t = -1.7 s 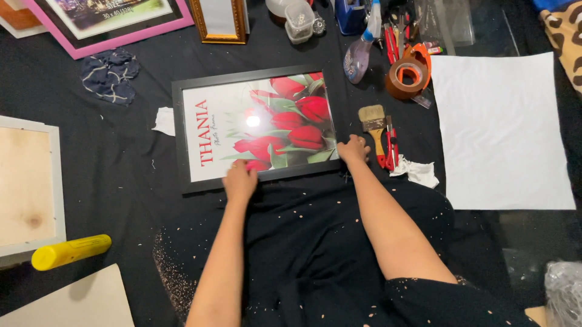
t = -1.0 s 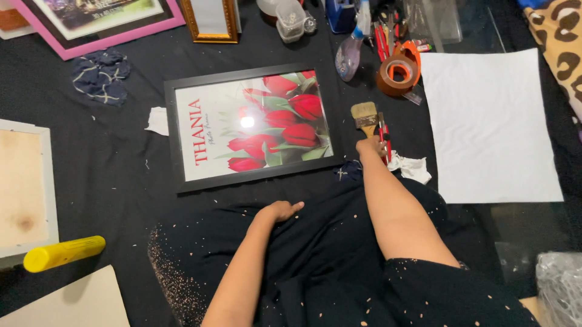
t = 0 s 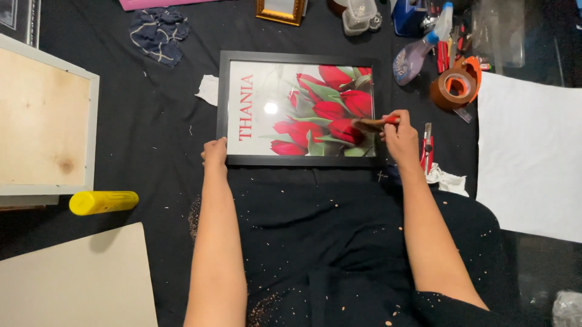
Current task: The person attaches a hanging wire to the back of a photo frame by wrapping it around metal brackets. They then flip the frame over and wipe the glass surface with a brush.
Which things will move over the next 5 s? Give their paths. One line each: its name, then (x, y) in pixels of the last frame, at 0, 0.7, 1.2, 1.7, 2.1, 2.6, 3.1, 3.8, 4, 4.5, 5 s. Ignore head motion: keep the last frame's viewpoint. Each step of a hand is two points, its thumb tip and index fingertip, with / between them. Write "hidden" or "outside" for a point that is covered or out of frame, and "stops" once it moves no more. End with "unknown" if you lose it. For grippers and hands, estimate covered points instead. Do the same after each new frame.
paintbrush with red-tipped wooden handle: (375, 124) (222, 132) (341, 141) (294, 134) (233, 84) (238, 102) (221, 45) (388, 67) (372, 61) (372, 107) (383, 147)
left hand: (224, 138)/(218, 144) (193, 133)/(214, 135) (202, 132)/(213, 139) (197, 130)/(213, 136) (192, 134)/(206, 136) (199, 130)/(205, 136) (202, 125)/(207, 130) (207, 125)/(211, 131) (212, 125)/(213, 131) (216, 129)/(216, 133) (216, 132)/(215, 136)
right hand: (388, 125)/(388, 118) (217, 121)/(218, 124) (344, 132)/(343, 127) (286, 136)/(290, 133) (236, 81)/(237, 77) (246, 85)/(248, 87) (225, 53)/(222, 48) (387, 66)/(390, 65) (376, 54)/(379, 52) (376, 103)/(378, 103) (379, 135)/(381, 137)

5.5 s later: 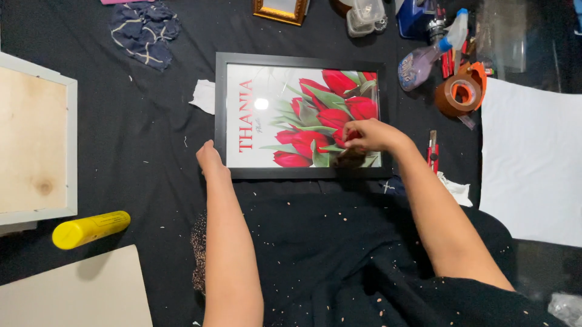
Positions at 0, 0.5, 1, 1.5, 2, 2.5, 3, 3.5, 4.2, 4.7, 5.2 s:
paintbrush with red-tipped wooden handle: (352, 151) (218, 136) (241, 137) (229, 31) (309, 66) (385, 67) (380, 117) (388, 160) (229, 160) (366, 136) (281, 121)
left hand: (209, 141)/(208, 143) (193, 141)/(194, 145) (186, 136)/(188, 141) (193, 135)/(195, 134) (197, 136)/(199, 139) (201, 138)/(201, 143) (214, 141)/(209, 147) (212, 146)/(205, 151) (191, 153)/(188, 154) (201, 143)/(197, 144) (206, 136)/(205, 137)
right hand: (345, 148)/(346, 141) (216, 127)/(216, 122) (248, 118)/(247, 116) (234, 34)/(234, 33) (319, 75)/(316, 65) (392, 59)/(395, 58) (383, 110)/(387, 111) (388, 147)/(389, 148) (231, 152)/(234, 153) (378, 123)/(379, 122) (274, 114)/(279, 114)

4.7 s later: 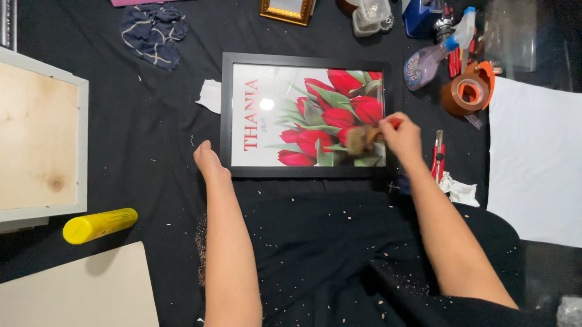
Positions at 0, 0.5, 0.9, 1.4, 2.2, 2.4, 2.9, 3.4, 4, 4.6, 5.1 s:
paintbrush with red-tipped wooden handle: (371, 134) (287, 119) (273, 105) (359, 87) (323, 69) (389, 70) (313, 48) (247, 68) (398, 102) (240, 137) (413, 155)
left hand: (207, 140)/(204, 142) (212, 134)/(211, 135) (211, 132)/(210, 133) (220, 124)/(219, 123) (215, 126)/(217, 128) (215, 125)/(217, 126) (215, 123)/(220, 124) (214, 125)/(217, 126) (222, 129)/(223, 129) (191, 149)/(192, 150) (203, 147)/(203, 148)
right hand: (383, 121)/(384, 121) (280, 112)/(284, 112) (281, 96)/(282, 95) (369, 80)/(374, 83) (336, 57)/(338, 57) (403, 56)/(410, 63) (311, 43)/(317, 40) (257, 51)/(259, 53) (392, 97)/(399, 96) (243, 130)/(247, 130) (410, 150)/(415, 150)

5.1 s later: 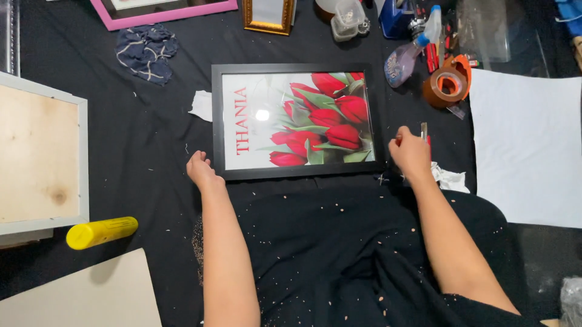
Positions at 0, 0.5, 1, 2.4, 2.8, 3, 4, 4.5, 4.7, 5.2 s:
paintbrush with red-tipped wooden handle: (397, 145) (236, 168) (353, 144) (358, 63) (338, 138) (327, 87) (271, 86) (248, 151) (243, 149) (224, 44)
left hand: (197, 152)/(197, 153) (190, 159)/(190, 158) (203, 153)/(201, 151) (290, 144)/(287, 145) (291, 140)/(289, 140) (290, 139)/(288, 139) (202, 125)/(207, 121) (192, 124)/(198, 118) (184, 127)/(190, 121) (195, 124)/(201, 120)
right hand: (394, 141)/(399, 140) (228, 168)/(234, 165) (360, 133)/(361, 130) (362, 67)/(366, 61) (339, 126)/(341, 118) (330, 76)/(334, 68) (275, 79)/(277, 70) (255, 140)/(254, 132) (244, 143)/(247, 137) (228, 44)/(234, 37)

